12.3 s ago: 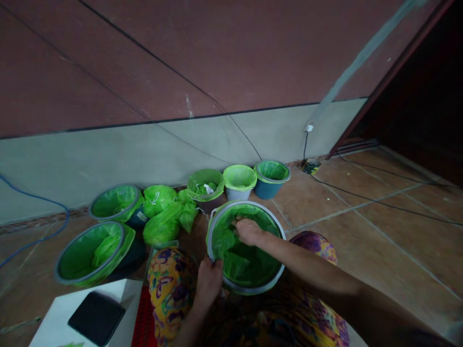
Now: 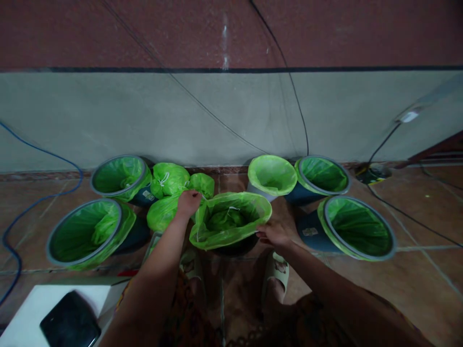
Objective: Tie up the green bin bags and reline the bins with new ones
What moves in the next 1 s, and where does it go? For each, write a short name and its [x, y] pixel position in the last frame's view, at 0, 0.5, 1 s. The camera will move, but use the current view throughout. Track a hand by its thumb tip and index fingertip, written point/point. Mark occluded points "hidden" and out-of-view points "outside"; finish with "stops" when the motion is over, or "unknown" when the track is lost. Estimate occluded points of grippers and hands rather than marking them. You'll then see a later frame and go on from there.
left hand: [200, 195]/[203, 199] [228, 177]/[233, 174] [240, 189]/[244, 191]
right hand: [259, 224]/[258, 225] [249, 188]/[247, 180] [241, 187]/[242, 195]

